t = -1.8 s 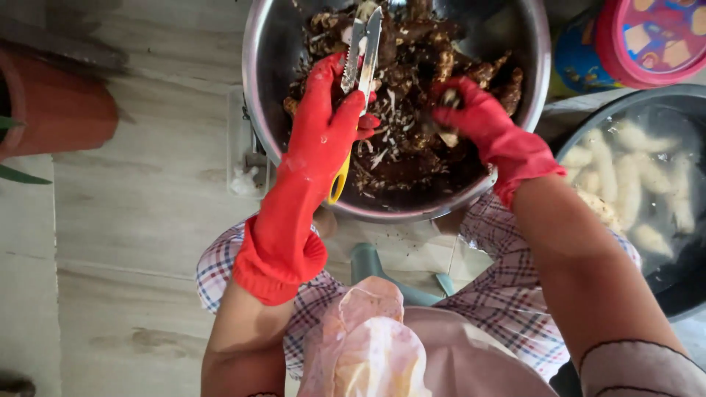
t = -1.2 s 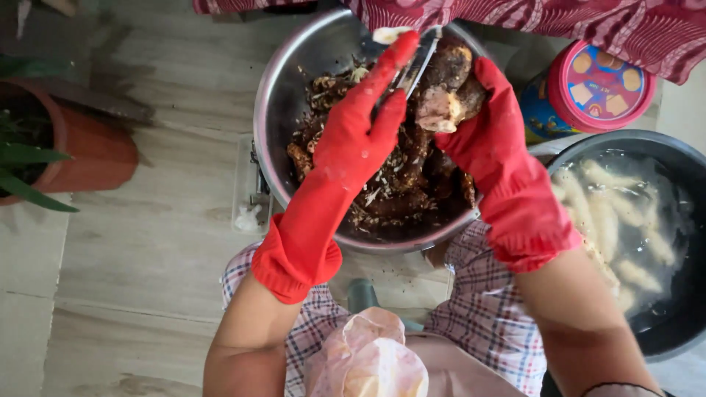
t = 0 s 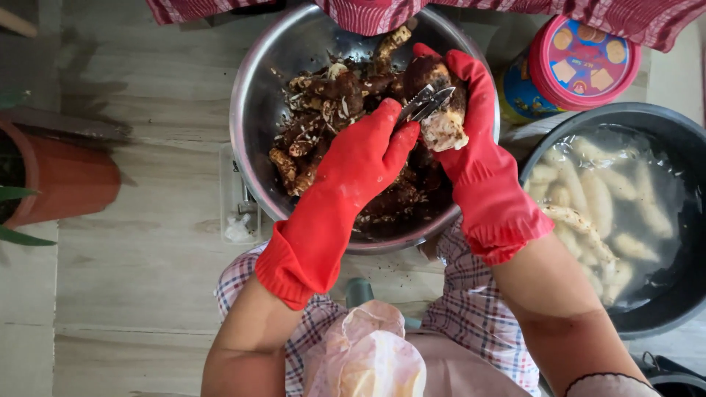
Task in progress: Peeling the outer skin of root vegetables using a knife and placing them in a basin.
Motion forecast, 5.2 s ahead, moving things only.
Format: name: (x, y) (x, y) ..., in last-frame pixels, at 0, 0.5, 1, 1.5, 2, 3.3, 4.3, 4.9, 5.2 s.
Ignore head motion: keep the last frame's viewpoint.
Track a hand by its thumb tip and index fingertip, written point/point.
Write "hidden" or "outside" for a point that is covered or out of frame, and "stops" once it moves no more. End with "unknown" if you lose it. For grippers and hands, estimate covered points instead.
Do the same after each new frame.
metal peeler with yellow handle: (419, 107) (430, 109) (422, 101) (449, 134) (447, 134) (452, 133) (434, 118) (442, 117) (450, 133)
large brown root vegetable: (436, 97) (444, 100) (459, 67) (458, 66) (473, 66) (465, 74) (458, 75) (460, 75) (468, 76)
left hand: (411, 131)/(397, 109) (421, 127)/(406, 119) (416, 131)/(414, 84) (445, 158)/(429, 96) (446, 152)/(436, 92) (460, 150)/(442, 91) (439, 141)/(424, 98) (445, 137)/(434, 101) (445, 150)/(446, 96)
right hand: (448, 57)/(415, 48) (456, 54)/(418, 46) (482, 31)/(453, 34) (484, 30)/(468, 20) (501, 30)/(474, 35) (487, 65)/(492, 40) (476, 39)/(454, 37) (475, 38)/(449, 35) (480, 39)/(450, 32)

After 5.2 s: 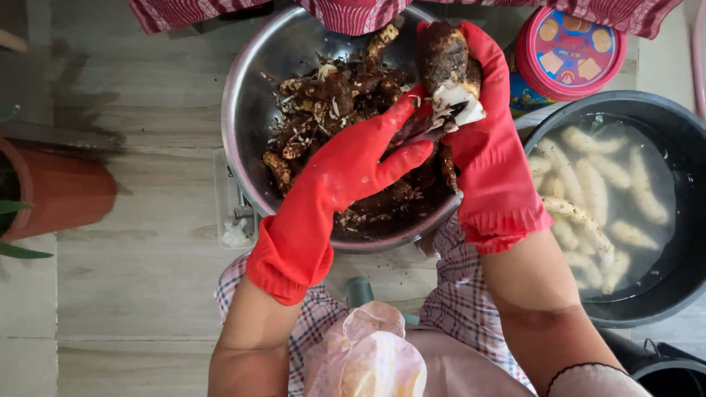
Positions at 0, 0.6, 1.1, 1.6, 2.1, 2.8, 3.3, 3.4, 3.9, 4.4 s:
metal peeler with yellow handle: (432, 127) (417, 110) (418, 107) (407, 101) (402, 108) (396, 119) (390, 119) (389, 120) (386, 92) (399, 111)
large brown root vegetable: (448, 69) (441, 69) (442, 69) (430, 76) (429, 81) (424, 91) (416, 99) (412, 101) (409, 108) (413, 104)
left hand: (427, 143)/(427, 90) (420, 132)/(400, 87) (421, 131)/(401, 91) (409, 123)/(399, 58) (405, 130)/(395, 59) (407, 138)/(391, 53) (401, 140)/(378, 56) (399, 142)/(377, 59) (394, 113)/(372, 69) (405, 129)/(375, 65)
right hand: (457, 32)/(428, 27) (450, 33)/(429, 38) (448, 36)/(421, 48) (433, 44)/(407, 40) (435, 48)/(411, 63) (431, 42)/(408, 50) (422, 44)/(400, 52) (425, 41)/(401, 52) (413, 50)/(409, 53) (418, 44)/(401, 51)

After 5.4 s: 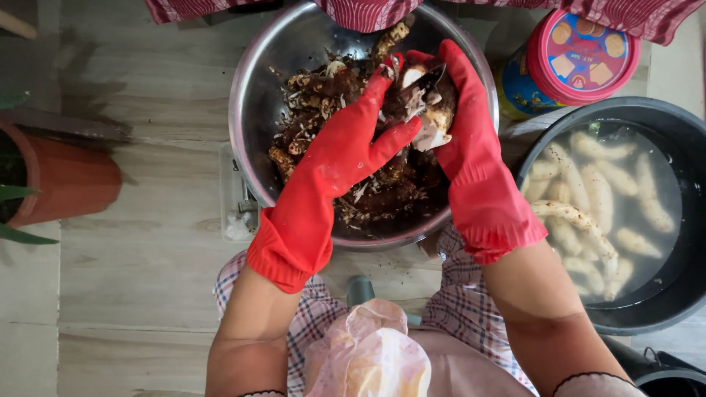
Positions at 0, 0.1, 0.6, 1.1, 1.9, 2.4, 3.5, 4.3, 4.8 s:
metal peeler with yellow handle: (410, 101) (398, 86) (408, 108) (403, 113) (403, 112) (409, 128) (428, 132) (399, 118) (409, 141)
large brown root vegetable: (428, 99) (425, 106) (427, 104) (422, 106) (429, 104) (447, 83) (456, 82) (440, 85) (424, 85)
left hand: (415, 120)/(396, 68) (411, 108)/(396, 80) (410, 124)/(383, 79) (400, 140)/(380, 71) (405, 129)/(388, 60) (427, 142)/(394, 81) (441, 138)/(435, 92) (405, 135)/(398, 109) (403, 162)/(404, 132)
right hand: (445, 43)/(410, 54) (443, 46)/(413, 56) (433, 45)/(394, 63) (431, 45)/(398, 61) (449, 36)/(416, 46) (488, 20)/(472, 6) (501, 26)/(450, 13) (461, 35)/(406, 44) (441, 37)/(385, 27)

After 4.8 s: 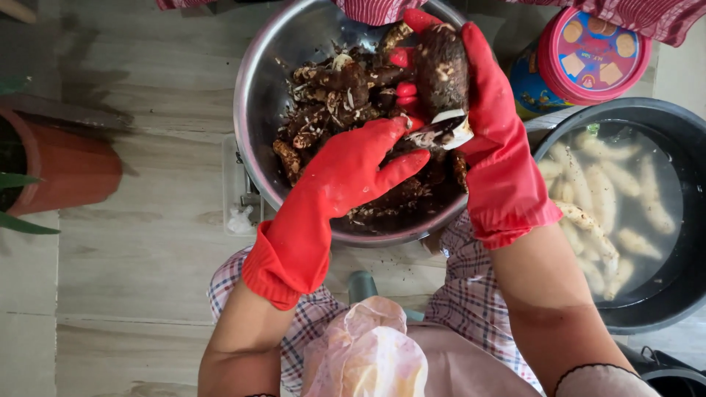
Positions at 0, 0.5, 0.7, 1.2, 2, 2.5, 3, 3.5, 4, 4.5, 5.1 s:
metal peeler with yellow handle: (428, 137) (427, 120) (440, 133) (453, 141) (461, 145) (457, 136) (451, 159) (455, 140) (452, 128) (449, 133) (403, 91)
large brown root vegetable: (445, 79) (451, 80) (461, 79) (469, 90) (475, 93) (468, 84) (468, 90) (462, 81) (462, 73) (481, 73) (474, 68)
left hand: (422, 157)/(422, 127) (428, 134)/(428, 124) (432, 151)/(439, 136) (441, 160)/(451, 130) (448, 169)/(457, 140) (449, 158)/(447, 147) (437, 178)/(443, 141) (448, 160)/(446, 134) (450, 150)/(447, 123) (442, 155)/(442, 122) (405, 101)/(401, 78)
right hand: (467, 30)/(407, 20) (478, 29)/(422, 15) (487, 25)/(425, 12) (469, 43)/(426, 31) (482, 53)/(432, 42) (482, 34)/(432, 26) (493, 36)/(424, 32) (480, 29)/(423, 23) (487, 23)/(434, 15) (507, 14)/(443, 13) (510, 23)/(451, 11)

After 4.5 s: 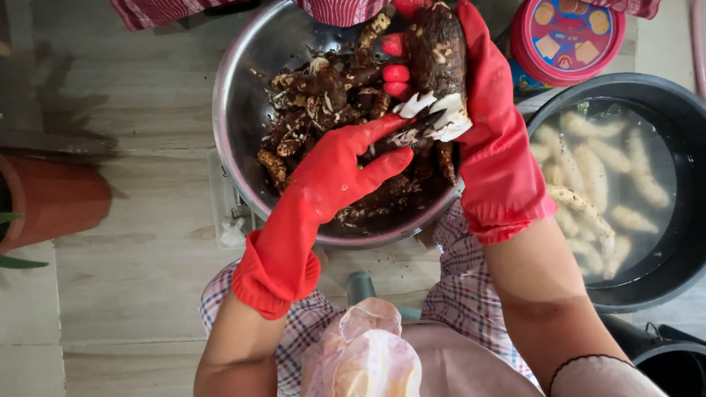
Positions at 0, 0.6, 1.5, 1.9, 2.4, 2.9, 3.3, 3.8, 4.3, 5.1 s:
metal peeler with yellow handle: (415, 131) (362, 94) (425, 123) (412, 116) (436, 116) (430, 115) (400, 96) (425, 124) (401, 104) (425, 119)
large brown root vegetable: (440, 68) (435, 63) (424, 64) (433, 59) (436, 63) (439, 61) (421, 72) (435, 60) stops
left hand: (408, 155)/(408, 120) (362, 104)/(362, 80) (422, 148)/(399, 85) (417, 130)/(408, 78) (433, 141)/(416, 88) (426, 138)/(412, 66) (414, 114)/(400, 82) (421, 147)/(406, 77) (419, 123)/(415, 80) (424, 142)/(407, 74)
right hand: (457, 7)/(395, 11) (465, 14)/(405, 7) (445, 16)/(407, 6) (464, 17)/outside (467, 18)/(427, 5) (466, 18)/(418, 4) (452, 29)/(400, 14) (462, 8)/(411, 5) (466, 9)/(416, 2) (462, 10)/(409, 1)

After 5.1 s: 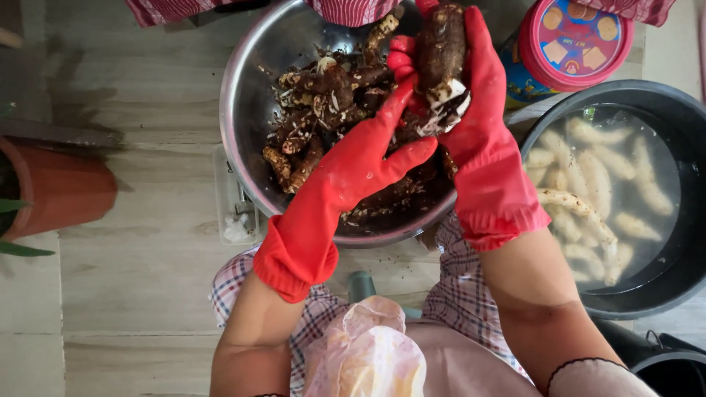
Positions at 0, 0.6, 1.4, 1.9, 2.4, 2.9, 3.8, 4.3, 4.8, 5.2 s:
metal peeler with yellow handle: (432, 120) (404, 87) (437, 112) (411, 104) (436, 130) (442, 119) (436, 124) (429, 134) (425, 139) (421, 114)
large brown root vegetable: (443, 61) (435, 70) (428, 74) (435, 69) (441, 70) (448, 69) (443, 65) (429, 74) stops
left hand: (431, 142)/(416, 76) (413, 104)/(411, 79) (436, 139)/(411, 73) (427, 116)/(412, 61) (428, 155)/(418, 84) (445, 139)/(428, 83) (435, 148)/(431, 87) (427, 159)/(414, 101) (420, 161)/(414, 93) (427, 146)/(414, 92)
right hand: (472, 15)/(420, 4) (458, 23)/(398, 14) (449, 32)/(418, 19) (456, 23)/(414, 28) (448, 30)/(425, 34) (458, 30)/(443, 36) (458, 29)/(418, 19) (428, 43)/(403, 29) (439, 37)/(396, 22) (443, 35)/(397, 22)

